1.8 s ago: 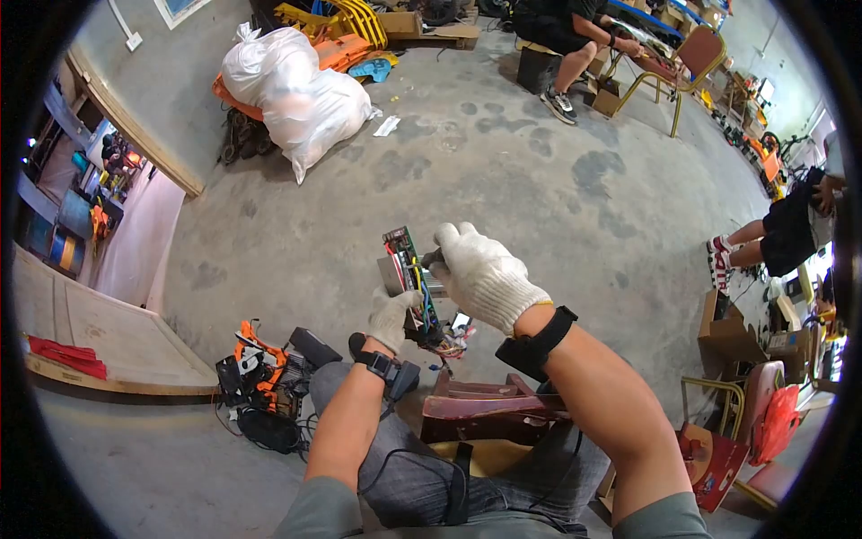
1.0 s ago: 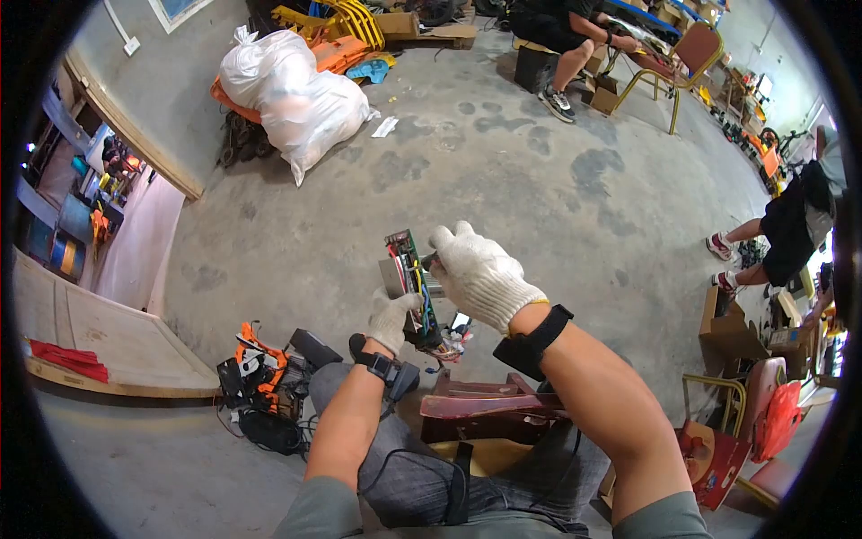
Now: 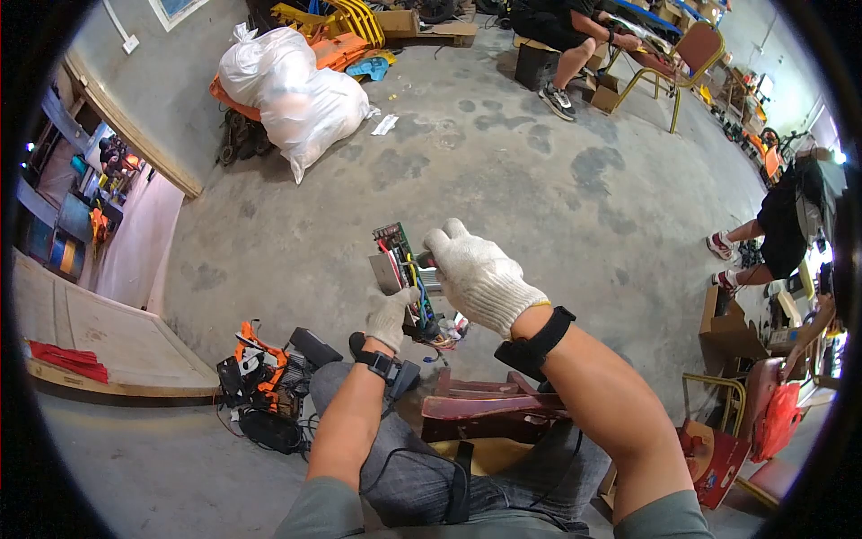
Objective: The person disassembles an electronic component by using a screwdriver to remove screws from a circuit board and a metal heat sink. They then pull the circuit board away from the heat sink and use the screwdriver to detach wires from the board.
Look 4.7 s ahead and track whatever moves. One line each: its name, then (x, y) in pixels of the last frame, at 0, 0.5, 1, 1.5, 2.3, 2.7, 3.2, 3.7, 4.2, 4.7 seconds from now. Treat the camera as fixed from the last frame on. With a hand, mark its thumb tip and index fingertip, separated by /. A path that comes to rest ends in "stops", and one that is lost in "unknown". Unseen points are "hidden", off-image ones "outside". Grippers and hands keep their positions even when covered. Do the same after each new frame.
right hand: (446, 270)/(436, 253) (448, 277)/(439, 258) (442, 271)/(443, 255) (443, 272)/(431, 258) (430, 268)/(439, 244) (429, 270)/(437, 246) (428, 265)/(442, 244) (432, 268)/(444, 239) stops

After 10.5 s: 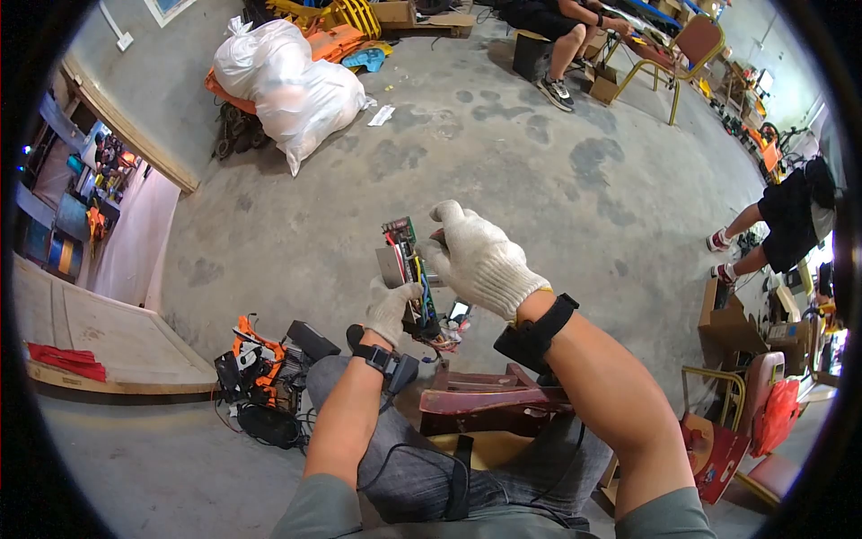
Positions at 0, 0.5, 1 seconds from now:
black-handled screwdriver: (436, 236) (448, 227) (529, 199)
right hand: (425, 250)/(442, 222) (440, 237)/(452, 218) (548, 186)/(556, 175)

